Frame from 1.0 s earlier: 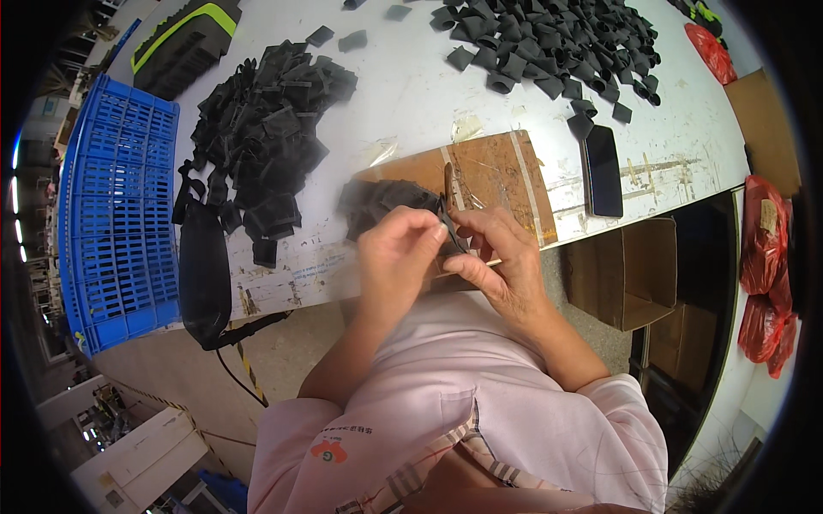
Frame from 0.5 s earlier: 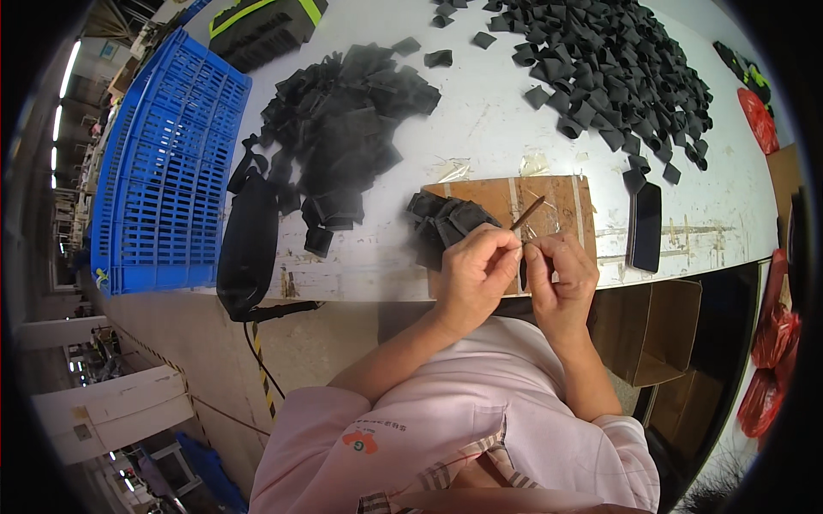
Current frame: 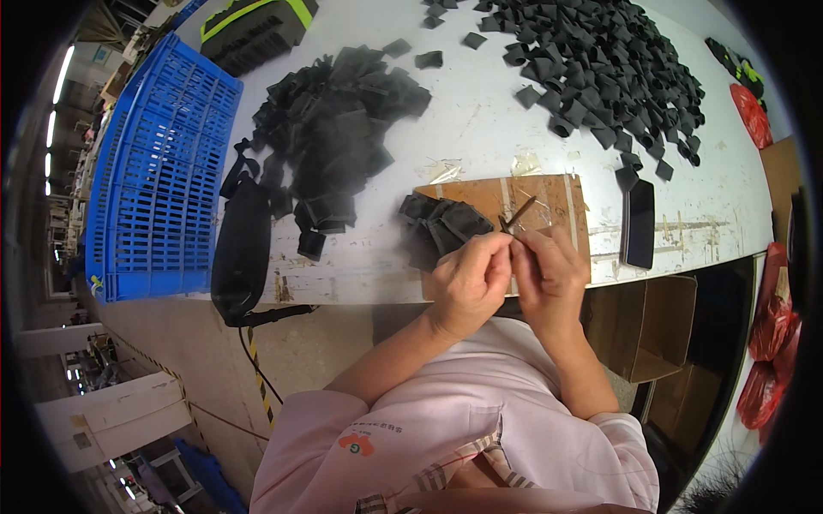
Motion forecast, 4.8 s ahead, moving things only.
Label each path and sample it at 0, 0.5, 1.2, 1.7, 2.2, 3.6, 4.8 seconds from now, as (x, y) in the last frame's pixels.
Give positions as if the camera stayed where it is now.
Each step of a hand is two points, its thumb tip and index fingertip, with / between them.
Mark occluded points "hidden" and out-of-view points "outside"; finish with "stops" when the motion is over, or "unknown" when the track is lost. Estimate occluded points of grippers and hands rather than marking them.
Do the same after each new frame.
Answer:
small black fabric sleeve: (505, 229) (501, 248) (505, 211) (524, 217) (491, 197) hidden hidden
small black fabric sleeve: hidden hidden hidden hidden hidden (470, 230) (517, 221)
thin brown stick tool: (519, 213) (513, 216) hidden hidden hidden (499, 221) hidden
left hand: (502, 246)/(502, 238) (492, 257)/(494, 226) (478, 195)/(492, 180) (518, 211)/(528, 184) (447, 187)/(455, 182) (449, 244)/(453, 239) (483, 204)/(493, 183)
right hand: (516, 249)/(521, 233) (524, 243)/(519, 241) (529, 189)/(522, 222) (537, 192)/(529, 199) (518, 215)/(534, 195) (509, 253)/(505, 262) (547, 201)/(536, 235)

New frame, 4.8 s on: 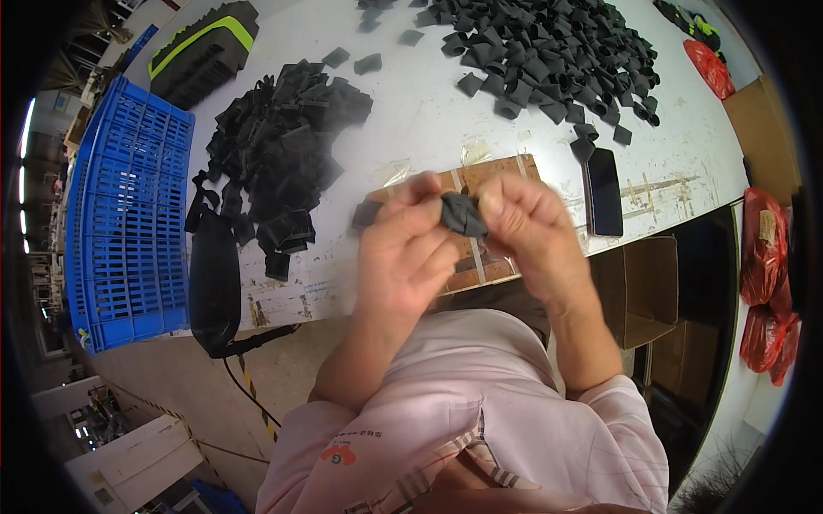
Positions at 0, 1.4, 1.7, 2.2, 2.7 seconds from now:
small black fabric sleeve: (463, 215) (441, 204) hidden hidden hidden
small black fabric sleeve: hidden hidden hidden (439, 224) (456, 238)
thin brown stick tool: hidden hidden (525, 183) (454, 214) (462, 212)
left hand: (426, 203)/(435, 179) (407, 202)/(405, 192) (440, 217)/(434, 196) (430, 231)/(428, 226) (435, 241)/(430, 239)
right hand: (489, 190)/(485, 226) (468, 204)/(480, 199) (530, 148)/(514, 158) (453, 262)/(465, 236) (472, 270)/(480, 254)

